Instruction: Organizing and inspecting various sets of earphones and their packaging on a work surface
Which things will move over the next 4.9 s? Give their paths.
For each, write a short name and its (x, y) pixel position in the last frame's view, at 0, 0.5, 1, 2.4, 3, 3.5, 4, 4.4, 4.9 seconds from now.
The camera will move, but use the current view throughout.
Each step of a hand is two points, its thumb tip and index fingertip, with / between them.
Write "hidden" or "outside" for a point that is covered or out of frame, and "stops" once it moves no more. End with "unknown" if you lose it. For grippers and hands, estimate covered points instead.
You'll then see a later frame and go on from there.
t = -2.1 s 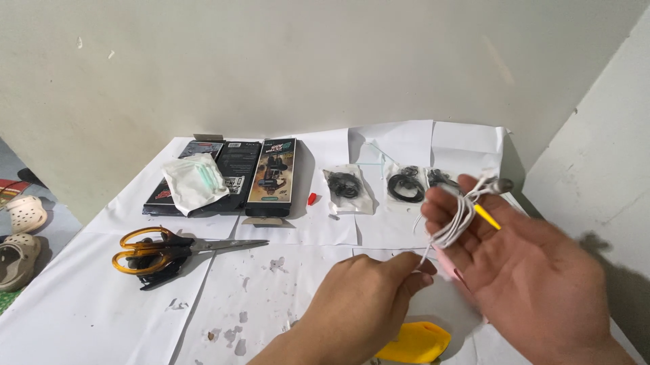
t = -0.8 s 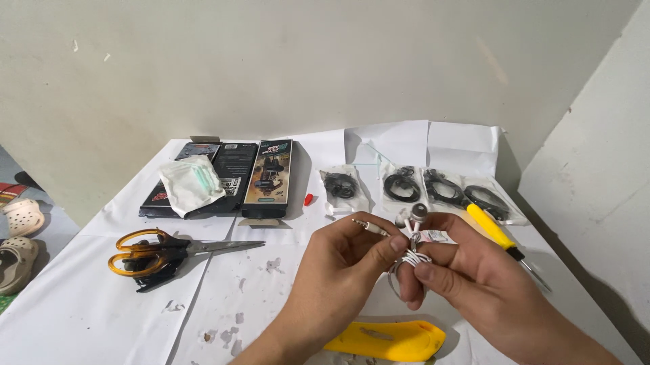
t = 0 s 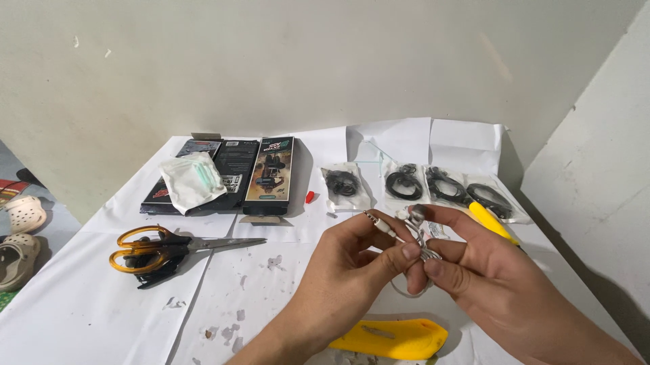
white wired earphones: (421, 253) (428, 263) (408, 255) (402, 244) (410, 240) (408, 245) (413, 243) (417, 246) (418, 255)
left hand: (420, 244)/(411, 250) (431, 250)/(426, 260) (415, 246)/(412, 252) (404, 233)/(398, 234) (401, 246)/(409, 242) (403, 246)/(409, 235) (410, 246)/(413, 242) (424, 266)/(424, 232) (410, 275)/(423, 244)
right hand: (428, 262)/(409, 217) (442, 269)/(402, 217) (418, 258)/(402, 232) (417, 241)/(417, 232) (421, 239)/(420, 224) (418, 245)/(418, 227) (429, 235)/(424, 223) (440, 229)/(427, 224) (439, 238)/(420, 223)

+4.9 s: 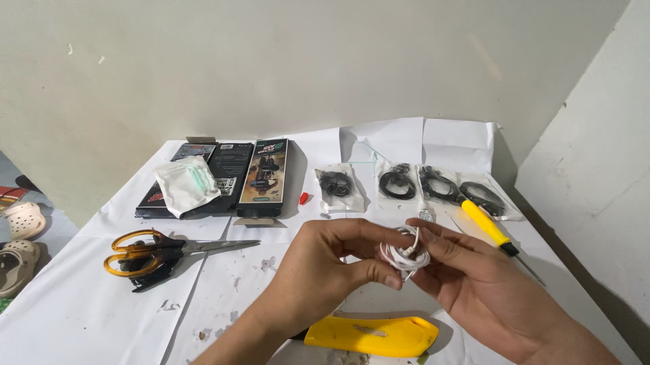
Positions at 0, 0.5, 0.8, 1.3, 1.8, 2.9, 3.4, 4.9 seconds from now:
white wired earphones: (407, 254) (420, 229) (434, 230) (418, 232) (403, 240) (409, 239) (422, 236) (404, 257)
left hand: (398, 274)/(410, 244) (369, 244)/(395, 229) (369, 255)/(387, 248) (390, 286)/(404, 247) (401, 263)/(400, 269) (388, 250)/(403, 232) (399, 259)/(401, 245) (385, 242)/(401, 251)
right hand: (429, 238)/(411, 223) (438, 228)/(426, 215) (444, 231)/(432, 211) (433, 231)/(432, 226) (421, 241)/(425, 232) (403, 249)/(401, 241) (419, 248)/(406, 229) (387, 275)/(393, 279)

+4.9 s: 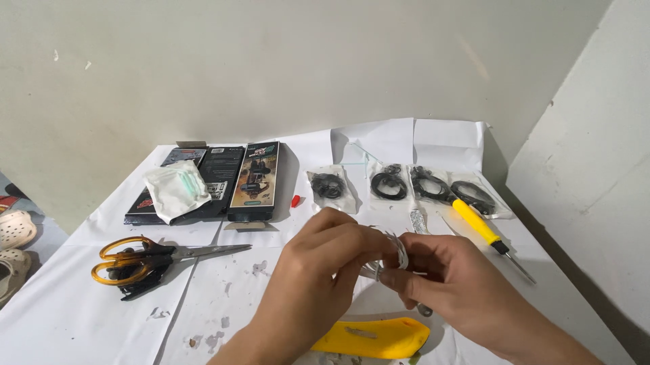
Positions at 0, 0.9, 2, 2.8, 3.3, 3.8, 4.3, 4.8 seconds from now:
left hand: (375, 244)/(391, 252) (406, 272)/(395, 252) (388, 246)/(387, 264) (383, 240)/(383, 266) (391, 260)/(396, 264) (381, 255)/(398, 252) (387, 250)/(388, 255) (390, 257)/(397, 252)
right hand: (379, 276)/(386, 280) (404, 255)/(392, 246) (404, 239)/(397, 226) (403, 250)/(389, 240) (402, 272)/(394, 263) (398, 262)/(397, 240) (399, 268)/(394, 259) (392, 272)/(395, 262)

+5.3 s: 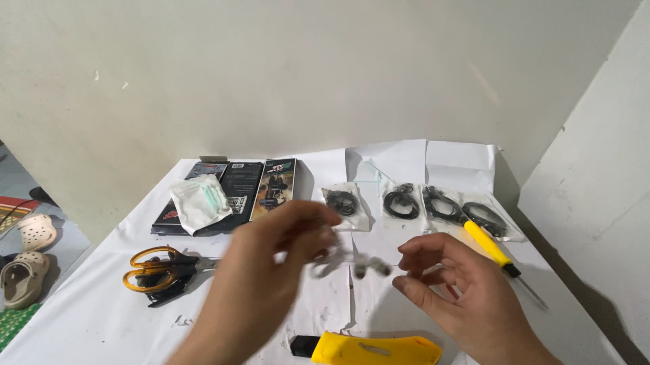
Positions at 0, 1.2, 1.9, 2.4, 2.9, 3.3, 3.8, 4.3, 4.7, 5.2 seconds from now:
white wired earphones: (337, 260) (97, 312) stops
white-backed plastic pouch of black earphones: (345, 205) (345, 205) (345, 205) (345, 205) (345, 205) (345, 205) (345, 205) (345, 205) (345, 205) (354, 184)
left hand: (323, 233)/(341, 228) (87, 270)/(94, 263) (318, 232)/(320, 225) (324, 264)/(321, 257) (325, 262)/(323, 250) (326, 262)/(323, 252) (327, 262)/(325, 251) (326, 264)/(324, 250) (323, 266)/(322, 253) (318, 255)/(318, 242)
right hand: (397, 285)/(401, 258) (390, 292)/(387, 268) (452, 253)/(450, 239) unknown

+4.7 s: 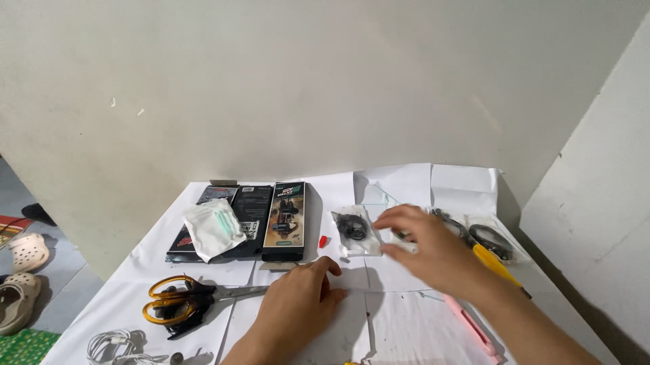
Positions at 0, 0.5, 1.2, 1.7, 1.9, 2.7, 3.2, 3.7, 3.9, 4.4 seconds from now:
white-backed plastic pouch of black earphones: (354, 230) (365, 208) (381, 250) (367, 250) (370, 258) (372, 257) (379, 257) (386, 262) stops
left hand: (339, 292)/(337, 278) (334, 281)/(332, 268) (341, 258)/(342, 253) (348, 264)/(344, 267) (364, 272)/(357, 274) (376, 283)/(368, 269) (380, 285)/(375, 272) (368, 280)/(373, 266) (371, 281)/(375, 265) (385, 287)/(383, 269)
right hand: (383, 247)/(371, 229) (387, 232)/(386, 227) (431, 247)/(427, 241) (413, 265)/(417, 251) (382, 290)/(380, 269) (381, 293)/(380, 283) (380, 296)/(378, 289) (380, 293)/(377, 287) (379, 295)/(378, 287) (386, 293)/(384, 292)

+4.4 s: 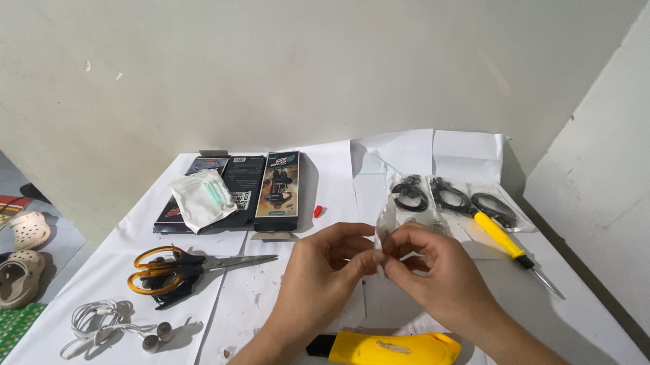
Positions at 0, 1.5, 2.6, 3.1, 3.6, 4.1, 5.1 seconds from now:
white-backed plastic pouch of black earphones: (384, 226) (383, 246) (394, 261) (399, 267) (402, 256) (394, 268) (389, 265)
left hand: (380, 254)/(378, 236) (371, 262)/(373, 243) (370, 251)/(368, 228) (370, 264)/(368, 240) (381, 256)/(389, 260) (365, 282)/(394, 280) (378, 266)/(395, 267)
right hand: (381, 261)/(379, 260) (400, 261)/(404, 258) (398, 286)/(379, 222) (383, 310)/(378, 223) (393, 282)/(391, 221) (395, 288)/(378, 236) (388, 283)/(371, 230)

